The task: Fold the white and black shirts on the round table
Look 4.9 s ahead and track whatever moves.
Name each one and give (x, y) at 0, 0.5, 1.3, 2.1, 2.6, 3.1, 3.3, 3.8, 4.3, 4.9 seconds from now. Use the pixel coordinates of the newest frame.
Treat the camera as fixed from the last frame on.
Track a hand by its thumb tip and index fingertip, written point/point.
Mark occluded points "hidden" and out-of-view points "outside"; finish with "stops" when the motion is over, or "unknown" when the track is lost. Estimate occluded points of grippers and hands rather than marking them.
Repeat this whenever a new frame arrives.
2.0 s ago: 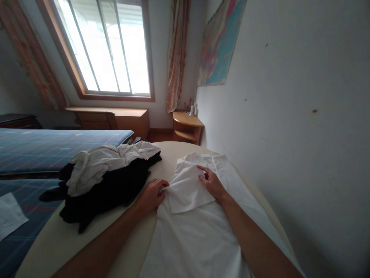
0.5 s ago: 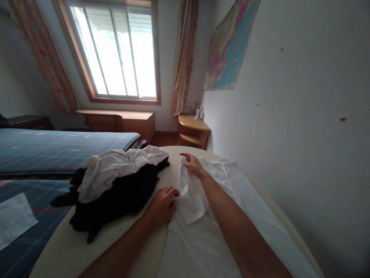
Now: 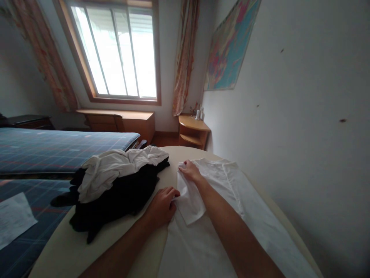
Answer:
white shirt: (212, 220) (212, 222) (217, 233) (217, 232) (212, 224) (211, 219) (211, 220) (211, 221) (212, 221) (213, 226)
left hand: (169, 205)/(179, 199) (168, 204)/(176, 196) (167, 206)/(172, 202) (175, 199)/(176, 196) (173, 204)/(179, 199) (176, 208)/(179, 207) (176, 209)/(179, 207) (176, 209)/(181, 203) (177, 208)/(182, 201) (176, 204)/(181, 199)
right hand: (180, 168)/(182, 164) (183, 170)/(182, 163) (194, 213)/(190, 213) (193, 211)/(188, 199) (183, 173)/(185, 168) (175, 167)/(178, 166) (178, 162)/(178, 165) (179, 160)/(178, 159) (182, 166)/(182, 165) (196, 174)/(196, 169)

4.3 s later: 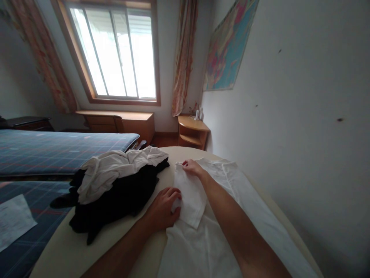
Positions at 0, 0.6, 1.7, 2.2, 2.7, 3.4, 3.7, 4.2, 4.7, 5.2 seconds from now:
white shirt: (212, 221) (213, 225) (212, 223) (213, 225) (213, 225) (213, 224) (213, 224) (214, 229) (216, 232) (216, 232)
left hand: (177, 209)/(182, 202) (176, 204)/(181, 199) (167, 200)/(174, 193) (168, 198)/(172, 195) (168, 197)/(170, 200) (168, 195)/(169, 198) (171, 198)/(176, 194) (170, 196)/(174, 195) (170, 205)/(179, 193) (168, 198)/(173, 192)
right hand: (182, 166)/(182, 165) (196, 174)/(196, 169) (194, 168)/(195, 165) (189, 174)/(190, 168) (197, 171)/(197, 171) (198, 170)/(197, 170) (187, 177)/(188, 171) (191, 190)/(188, 181) (194, 219)/(192, 191) (194, 218)/(192, 193)

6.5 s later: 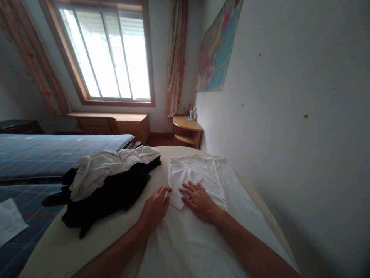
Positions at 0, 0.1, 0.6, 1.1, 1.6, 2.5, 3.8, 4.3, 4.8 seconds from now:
white shirt: (202, 220) (202, 220) (202, 219) (204, 218) (213, 222) (211, 211) (193, 207) (195, 210) (196, 213)
left hand: (166, 197)/(171, 192) (168, 198)/(174, 195) (173, 203)/(180, 206) (174, 204)/(181, 204) (185, 227)/(198, 214) (187, 237)/(201, 223) (173, 203)/(172, 197) (160, 221)/(168, 215) (170, 201)/(178, 199)
right hand: (182, 199)/(178, 190) (183, 193)/(180, 187) (168, 179)/(175, 176) (179, 172)/(179, 171) (202, 179)/(201, 169) unknown

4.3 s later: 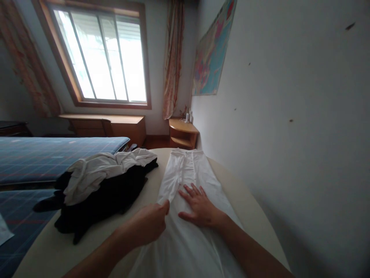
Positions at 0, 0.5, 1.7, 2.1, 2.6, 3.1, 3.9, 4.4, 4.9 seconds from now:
white shirt: (191, 210) (193, 213) (198, 221) (200, 222) (201, 222) (200, 222) (199, 216) stops
left hand: (158, 223)/(165, 216) (167, 203)/(175, 200) (171, 205)/(178, 196) (174, 200)/(177, 201) (181, 218)/(189, 209) (187, 245)/(202, 232) (198, 254)/(207, 254) (205, 269)/(213, 262) (208, 277)/outside
right hand: (179, 213)/(180, 188) (183, 218)/(180, 200) outside outside outside outside (189, 191)/(187, 184) (194, 179)/(190, 178) (191, 180)/(188, 179)

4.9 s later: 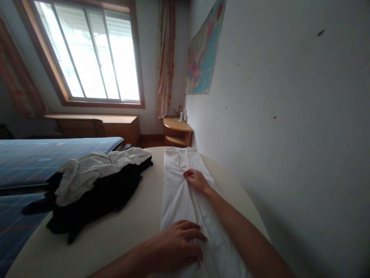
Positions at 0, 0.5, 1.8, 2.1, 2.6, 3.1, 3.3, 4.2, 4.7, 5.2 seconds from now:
white shirt: (192, 209) (193, 209) (189, 210) (188, 210) (188, 210) (192, 216) (192, 214) (189, 201) (191, 204) (188, 202)
left hand: (200, 262)/(203, 263) outside/(216, 256) outside outside outside/(213, 272) outside/(210, 256) (180, 232)/(189, 207) (181, 240)/(189, 211) (173, 221)/(184, 202) (173, 217)/(180, 195)
right hand: (185, 176)/(182, 175) (187, 185)/(183, 178) (187, 187)/(181, 182) (187, 188)/(181, 182) (186, 188)/(182, 181) (187, 208)/(184, 198) (186, 194)/(185, 190) (179, 160)/(180, 158) (175, 165)/(176, 159) (161, 170)/(160, 164)

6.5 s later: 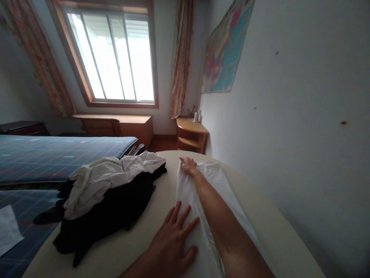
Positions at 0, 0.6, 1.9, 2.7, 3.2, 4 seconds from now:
white shirt: (206, 220) (208, 222) (206, 227) (208, 233) (212, 251) (209, 255)
left hand: (193, 252)/(200, 218) (193, 250)/(200, 219) (189, 234)/(195, 220) (191, 244)/(198, 221) outside/(204, 248) outside
right hand: (178, 164)/(179, 160) (172, 175)/(178, 166) (188, 183)/(192, 174) (207, 242)/(208, 213) outside/(201, 265) outside

